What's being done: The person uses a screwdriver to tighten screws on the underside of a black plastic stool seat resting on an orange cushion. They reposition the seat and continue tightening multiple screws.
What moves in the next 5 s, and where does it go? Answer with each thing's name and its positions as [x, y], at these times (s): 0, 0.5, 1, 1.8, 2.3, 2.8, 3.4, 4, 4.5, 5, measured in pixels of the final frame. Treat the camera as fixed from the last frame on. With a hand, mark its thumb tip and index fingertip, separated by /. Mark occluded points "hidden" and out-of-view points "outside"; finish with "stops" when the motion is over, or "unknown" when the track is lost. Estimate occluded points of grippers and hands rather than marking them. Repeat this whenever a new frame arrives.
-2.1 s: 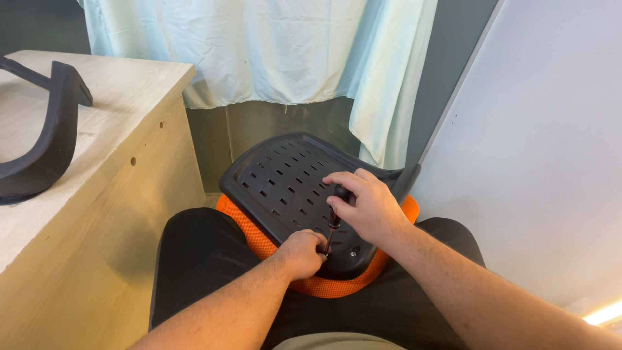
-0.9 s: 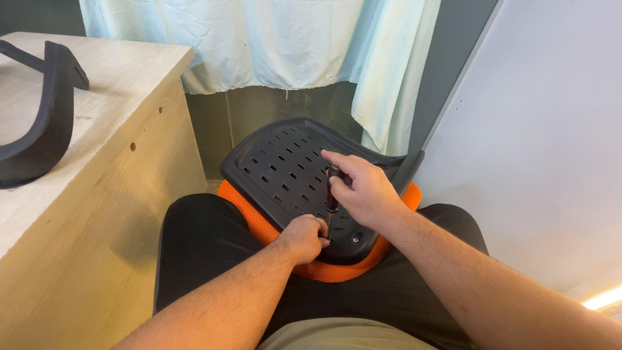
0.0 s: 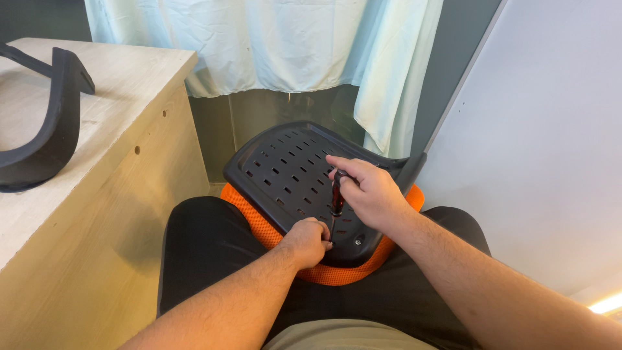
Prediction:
left hand: [330, 247]/[326, 244] [331, 247]/[328, 240] [337, 244]/[336, 236] [344, 202]/[348, 194] [344, 205]/[343, 195] stops
right hand: [342, 177]/[327, 159] [338, 176]/[324, 157] [337, 183]/[333, 160] [351, 170]/[338, 166] [347, 171]/[344, 170] [347, 169]/[345, 170] [354, 171]/[342, 166] [354, 172]/[340, 173] [356, 170]/[341, 167] [351, 172]/[343, 172]

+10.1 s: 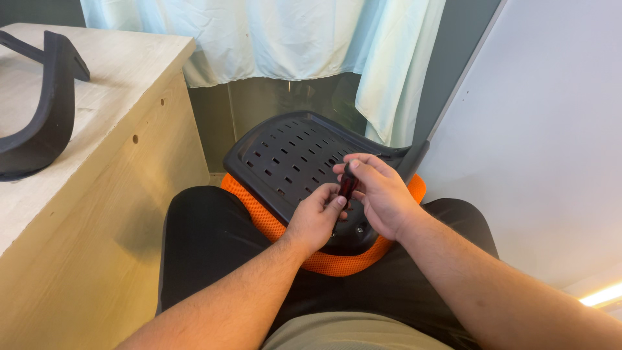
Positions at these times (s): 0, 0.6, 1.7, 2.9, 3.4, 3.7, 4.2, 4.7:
red and black handled screwdriver: [344, 193] [346, 193] [372, 183] [365, 183] [366, 181] [366, 181] [355, 183] [356, 180]
left hand: [343, 198]/[348, 195] [343, 198]/[348, 191] [347, 223]/[335, 226] [352, 251]/[341, 222] [351, 252]/[340, 227] [351, 253]/[340, 226] [350, 254]/[340, 227] [347, 249]/[340, 225]
right hand: [356, 163]/[348, 162] [354, 170]/[347, 163] [379, 163]/[381, 159] [368, 162]/[374, 151] [368, 160]/[373, 149] [370, 160]/[376, 149] [353, 170]/[355, 158] [360, 175]/[360, 133]

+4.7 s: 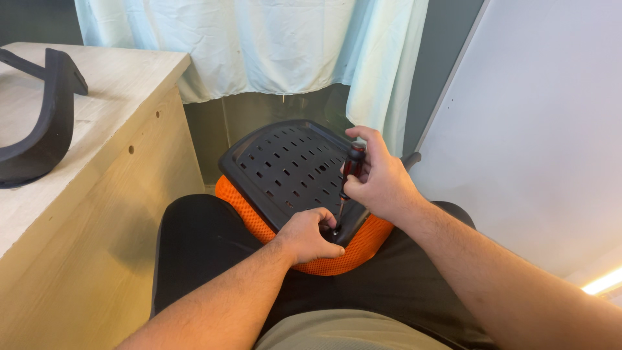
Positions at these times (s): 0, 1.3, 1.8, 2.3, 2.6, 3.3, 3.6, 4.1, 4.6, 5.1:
left hand: [341, 253]/[333, 230] [343, 259]/[332, 233] [339, 237]/[333, 233] [343, 226]/[341, 218] [351, 183]/[361, 177] [356, 182]/[363, 174] [354, 185]/[357, 180] [330, 231]/[336, 227] [333, 231]/[332, 226] [335, 236]/[332, 234]
right hand: [351, 180]/[350, 138] [355, 149]/[343, 144] [364, 147]/[348, 139] [357, 150]/[350, 143] [355, 152]/[346, 143] [372, 148]/[356, 138] [366, 147]/[352, 140] [361, 148]/[354, 136] [361, 149]/[348, 140] [358, 153]/[349, 146]

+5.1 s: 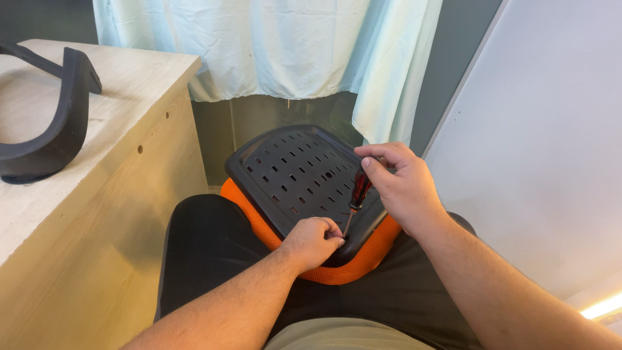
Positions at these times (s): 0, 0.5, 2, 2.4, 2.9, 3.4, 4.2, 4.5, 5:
left hand: [341, 243]/[337, 240] [341, 240]/[340, 234] [364, 193]/[368, 187] [360, 208]/[354, 196] [363, 218]/[355, 206] [344, 242]/[341, 236] [342, 242]/[338, 238] [343, 242]/[338, 238] [347, 242]/[345, 235]
right hand: [367, 161]/[358, 154] [375, 156]/[361, 145] [373, 160]/[364, 147] [374, 160]/[365, 149] [370, 161]/[360, 152] [369, 158]/[359, 154] [375, 156]/[363, 145] [374, 157]/[366, 140] [375, 157]/[361, 147]

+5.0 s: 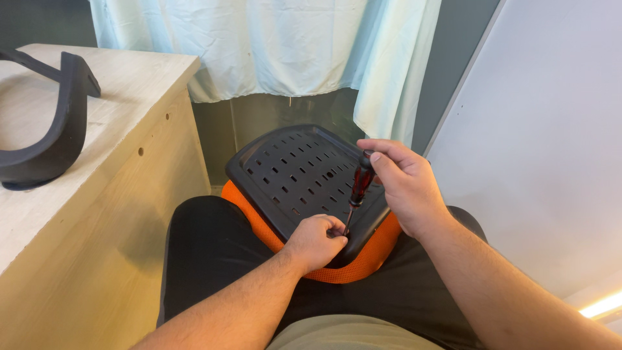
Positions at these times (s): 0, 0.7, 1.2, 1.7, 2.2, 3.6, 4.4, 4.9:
right hand: [374, 155]/[360, 145] [384, 153]/[369, 142] [385, 151]/[372, 137] [382, 148]/[369, 142] [389, 152]/[372, 141] [381, 151]/[370, 140] [380, 154]/[365, 141] [375, 156]/[368, 139]

